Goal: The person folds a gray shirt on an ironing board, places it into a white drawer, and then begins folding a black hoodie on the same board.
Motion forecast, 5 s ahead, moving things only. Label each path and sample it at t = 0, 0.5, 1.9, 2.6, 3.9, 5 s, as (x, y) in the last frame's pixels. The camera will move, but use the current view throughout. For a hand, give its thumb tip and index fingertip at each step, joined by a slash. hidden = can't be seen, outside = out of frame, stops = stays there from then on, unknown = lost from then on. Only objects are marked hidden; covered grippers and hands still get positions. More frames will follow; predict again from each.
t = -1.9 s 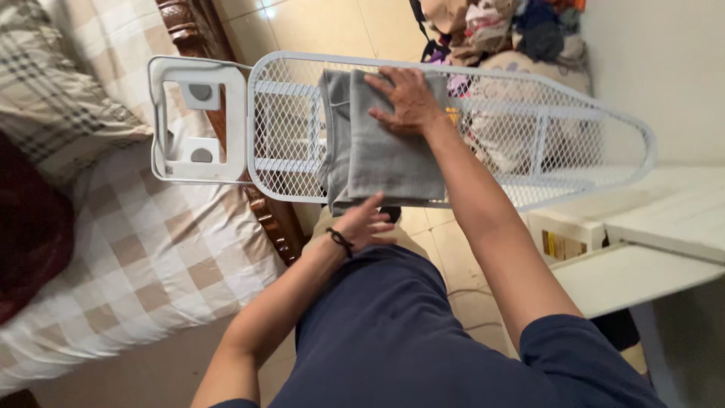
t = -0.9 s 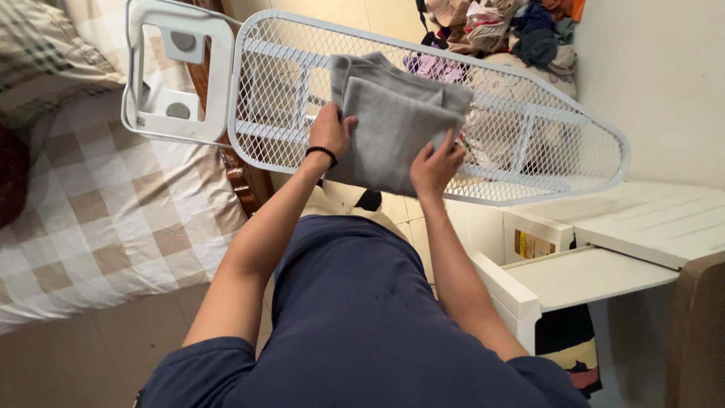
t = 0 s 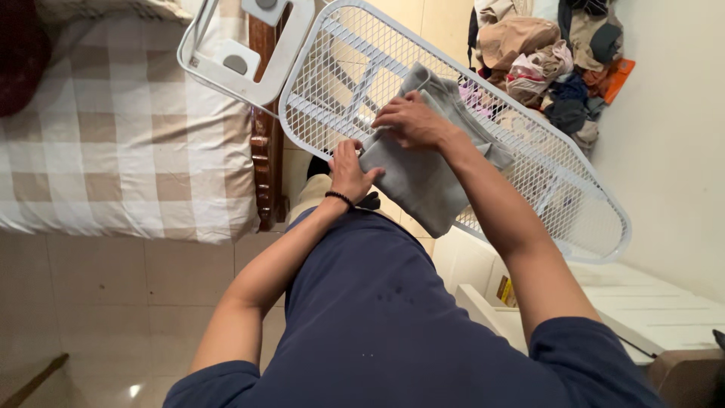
gray shirt: (433, 156) (424, 155) (443, 151) (430, 142) (451, 137) (453, 145)
left hand: (380, 170)/(360, 145) (370, 162)/(368, 148) (405, 160)/(396, 127) (417, 74)/(419, 78) (422, 123)/(418, 108) (430, 144)/(450, 116)
right hand: (392, 139)/(374, 130) (383, 151)/(380, 147) (412, 106)/(418, 71) (491, 139)/(492, 130) (447, 81)/(450, 81) (441, 138)/(461, 112)

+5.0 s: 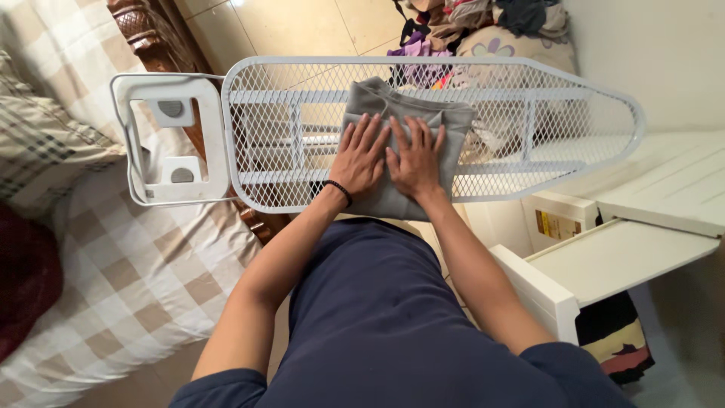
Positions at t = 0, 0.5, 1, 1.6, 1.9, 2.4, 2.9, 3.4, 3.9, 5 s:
gray shirt: (402, 150) (404, 149) (404, 145) (399, 155) (401, 151) (398, 147) (394, 135) (392, 134) (392, 136) (384, 141)
left hand: (382, 160)/(385, 125) (390, 178)/(391, 136) (372, 168)/(381, 137) (353, 142)/(347, 126) (354, 131)/(343, 113) (346, 107)/(346, 104) (342, 91)/(329, 95) (392, 144)/(388, 103) (369, 128)/(369, 94) (442, 175)/(441, 154)
right hand: (388, 150)/(393, 118) (416, 173)/(434, 146) (424, 171)/(437, 141) (450, 127)/(464, 118) (458, 111)/(467, 111) (451, 116)/(457, 106) (441, 87)/(458, 84) (393, 131)/(394, 100) (396, 129)/(400, 97) (470, 178)/(462, 163)

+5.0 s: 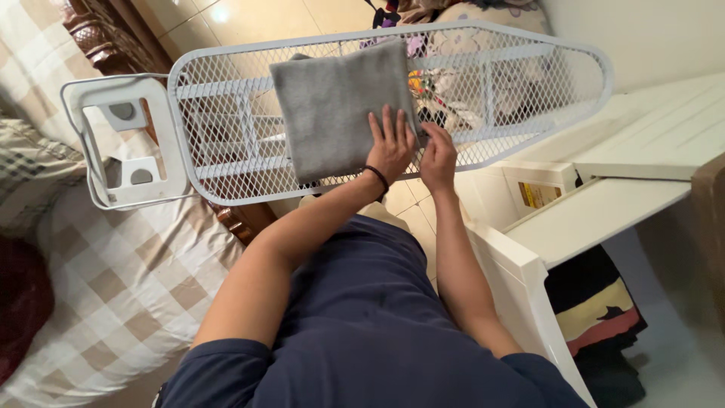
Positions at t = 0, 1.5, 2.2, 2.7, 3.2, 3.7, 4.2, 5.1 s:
gray shirt: (346, 111) (334, 116) (333, 108) (337, 112) (336, 113) (331, 115) (332, 117) (326, 131)
left hand: (409, 141)/(405, 120) (275, 128)/(265, 130) (276, 74)/(270, 63) (271, 77)/(286, 85) (302, 90)/(288, 55) (268, 136)/(263, 120) (300, 173)/(281, 168) (290, 171)/(279, 174)
right hand: (433, 139)/(424, 125) (383, 115)/(397, 107) (386, 63)/(385, 59) (392, 58)/(389, 54) (371, 72)/(386, 40) (340, 94)/(329, 64) (294, 142)/(283, 147) (289, 136)/(283, 133)

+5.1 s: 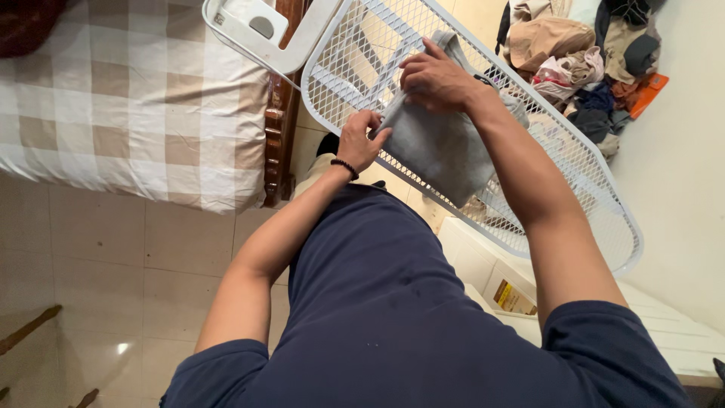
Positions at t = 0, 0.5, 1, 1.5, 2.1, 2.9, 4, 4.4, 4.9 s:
gray shirt: (447, 125) (451, 127) (457, 120) (460, 125) (462, 127) (460, 126) (460, 124) (442, 133) (434, 166)
left hand: (388, 131)/(377, 125) (387, 124)/(379, 129) (431, 128)/(445, 87) (434, 117)/(452, 88) (429, 83)/(419, 75) (440, 55)/(429, 44) (431, 108)/(414, 73) (425, 115)/(411, 90) (422, 124)/(423, 119)
right hand: (412, 101)/(409, 94) (402, 93)/(405, 79) (468, 121)/(498, 100) (477, 134)/(502, 113) (515, 154)/(518, 152) (526, 135)/(550, 136) (485, 146)/(517, 143) (476, 163)/(499, 159) (460, 206)/(487, 210)

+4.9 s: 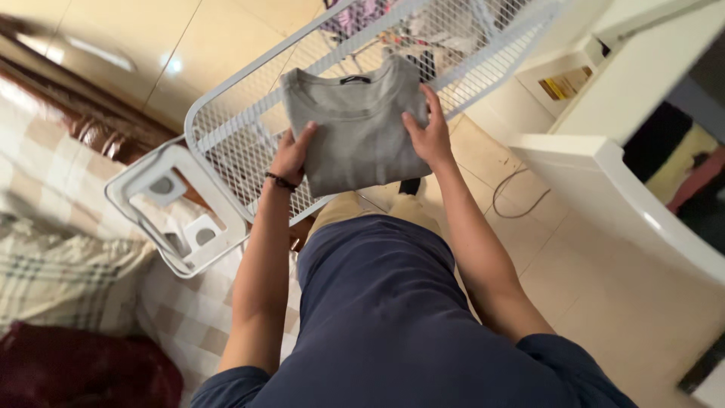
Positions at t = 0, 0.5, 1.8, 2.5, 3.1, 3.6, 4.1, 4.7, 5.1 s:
gray shirt: (357, 127) (447, 118) outside outside outside outside outside outside outside
left hand: (313, 127)/(314, 120) (373, 111)/(355, 75) outside outside outside outside outside outside outside
right hand: (404, 114)/(419, 86) (474, 112)/(478, 82) outside outside outside outside outside outside outside

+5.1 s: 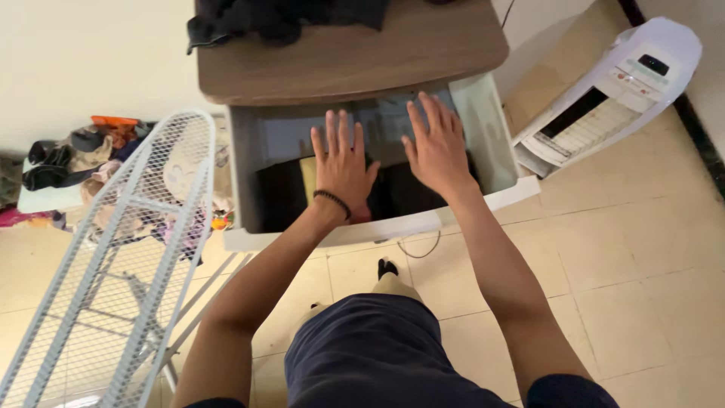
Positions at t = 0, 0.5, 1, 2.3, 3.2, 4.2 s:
black hoodie: (278, 18) (278, 18) (278, 18) (358, 62) (338, 88) (157, 353)
left hand: (376, 167)/(355, 121) (356, 132)/(351, 121) (374, 144)/(373, 118) (313, 52)/(331, 54) (273, 70)/(268, 49) outside
right hand: (408, 139)/(412, 107) (417, 118)/(417, 110) (412, 17)/outside (371, 111)/(371, 52) (358, 62)/(381, 15) (145, 301)/(137, 309)

